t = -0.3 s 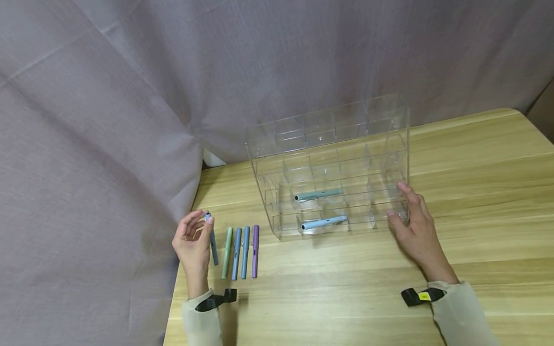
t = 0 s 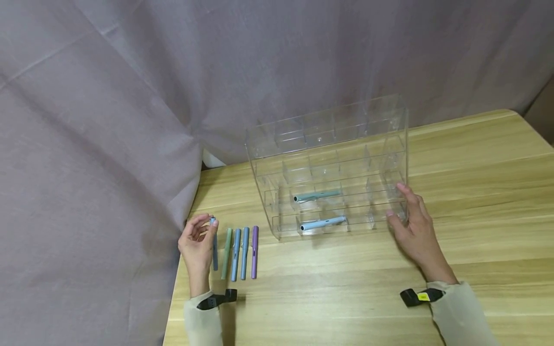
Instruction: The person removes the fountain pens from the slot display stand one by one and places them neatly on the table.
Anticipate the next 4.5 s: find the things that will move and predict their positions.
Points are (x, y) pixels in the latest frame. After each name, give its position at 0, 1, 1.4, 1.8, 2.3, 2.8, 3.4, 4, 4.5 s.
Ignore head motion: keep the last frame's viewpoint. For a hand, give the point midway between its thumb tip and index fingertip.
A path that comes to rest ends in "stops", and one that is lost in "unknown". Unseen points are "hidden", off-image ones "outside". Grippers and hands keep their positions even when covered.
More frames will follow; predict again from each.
light blue fountain pen: (323, 223) (323, 223) (323, 223) (323, 223) (323, 223) (323, 223) (323, 223) (320, 224) (310, 224)
left hand: (223, 218) (231, 226) (230, 226) (231, 224) (253, 218) (286, 223) (319, 226) (317, 224) (303, 223)

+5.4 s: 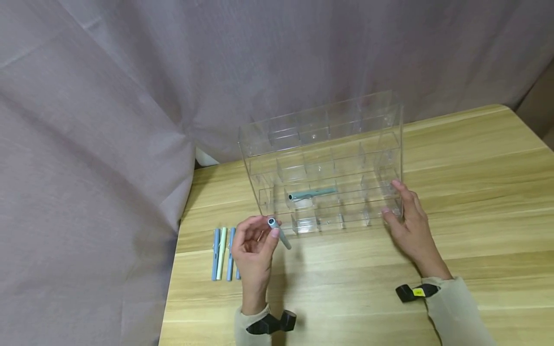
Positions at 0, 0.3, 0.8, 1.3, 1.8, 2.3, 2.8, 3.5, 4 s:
light blue fountain pen: (280, 234) (270, 237) (259, 244) (244, 247) (221, 249) (214, 248) (205, 249) (205, 253) (210, 253)
left hand: (281, 223) (272, 226) (264, 231) (248, 233) (227, 232) (220, 228) (213, 228) (217, 229) (220, 228)

